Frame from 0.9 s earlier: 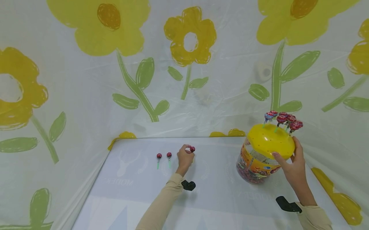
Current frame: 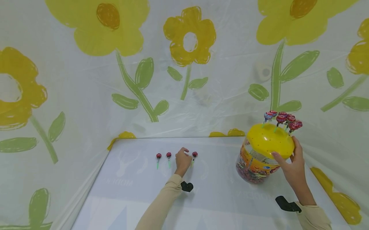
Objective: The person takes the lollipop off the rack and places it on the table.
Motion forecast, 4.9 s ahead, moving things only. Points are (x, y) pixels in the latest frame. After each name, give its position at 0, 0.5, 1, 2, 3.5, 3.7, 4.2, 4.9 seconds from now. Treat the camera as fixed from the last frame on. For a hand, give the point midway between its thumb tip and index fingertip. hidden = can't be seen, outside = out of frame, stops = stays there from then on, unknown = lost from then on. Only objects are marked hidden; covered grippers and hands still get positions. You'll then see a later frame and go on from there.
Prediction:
blue lollipop with green stick: (268, 116) (268, 116) (268, 116) (268, 116) (269, 117) (268, 116) (267, 110) (244, 118)
left hand: (188, 155) (192, 152) (199, 141) (226, 125) (267, 118) (267, 117) (266, 111) (244, 119)

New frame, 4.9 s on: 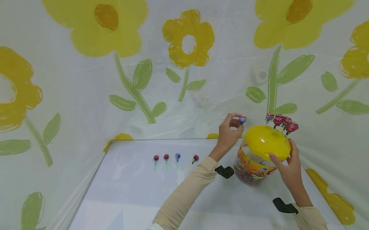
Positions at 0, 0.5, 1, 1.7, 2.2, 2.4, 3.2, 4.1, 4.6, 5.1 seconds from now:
blue lollipop with green stick: (242, 119) (229, 130) (220, 141) (211, 150) (207, 155) (205, 156) (200, 155) hidden hidden (201, 158)
left hand: (242, 120) (229, 132) (220, 142) (210, 151) (206, 157) (204, 158) (199, 157) (206, 148) (231, 130) (262, 123)

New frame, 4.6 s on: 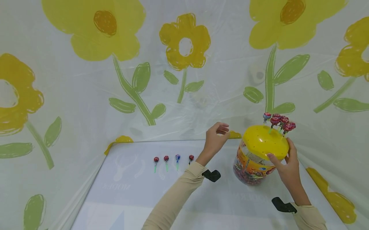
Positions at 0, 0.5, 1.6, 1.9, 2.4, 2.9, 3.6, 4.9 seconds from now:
red lollipop with green stick: (275, 120) (275, 120) (276, 119) (277, 114) (252, 118) (236, 126) (219, 142) (208, 158)
left hand: (229, 130) (259, 123) (278, 119) (277, 114) (253, 118) (237, 127) (220, 142) (207, 159)

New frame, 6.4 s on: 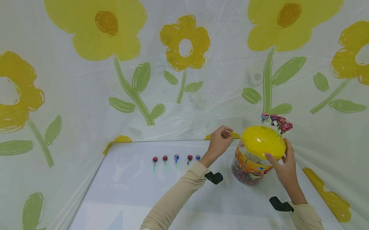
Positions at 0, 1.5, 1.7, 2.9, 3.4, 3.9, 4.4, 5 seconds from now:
red lollipop with yellow stick: (285, 127) (285, 128) (286, 125) (232, 132) (207, 144) (179, 159) (159, 170) (152, 176)
left hand: (232, 134) (287, 128) (286, 125) (234, 132) (208, 145) (179, 161) (159, 172) (151, 178)

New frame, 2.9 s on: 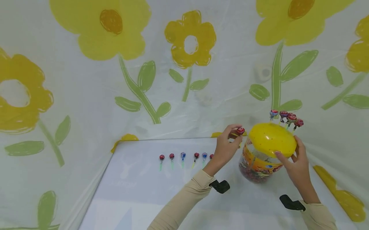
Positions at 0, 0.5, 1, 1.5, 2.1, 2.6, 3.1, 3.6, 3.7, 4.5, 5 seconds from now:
red lollipop with yellow stick: (240, 131) (214, 143) (186, 158) (166, 169) (159, 175) stops
left hand: (242, 131) (215, 144) (186, 160) (166, 170) (158, 176) (157, 175) (164, 160) (181, 143) (184, 141) (215, 124) (240, 118)

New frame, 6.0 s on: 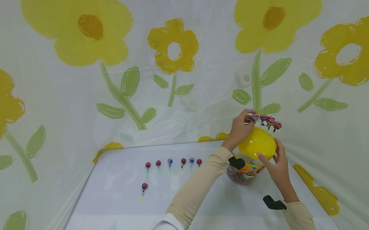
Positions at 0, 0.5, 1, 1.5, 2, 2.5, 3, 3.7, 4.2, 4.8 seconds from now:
blue and pink lollipop: (255, 118) (256, 110) (248, 116) (233, 122) (213, 127) (193, 143) (169, 163) (159, 181) (158, 183) (156, 187)
left hand: (256, 117) (257, 110) (249, 116) (235, 123) (215, 127) (194, 144) (169, 164) (158, 182) (159, 182) (179, 157)

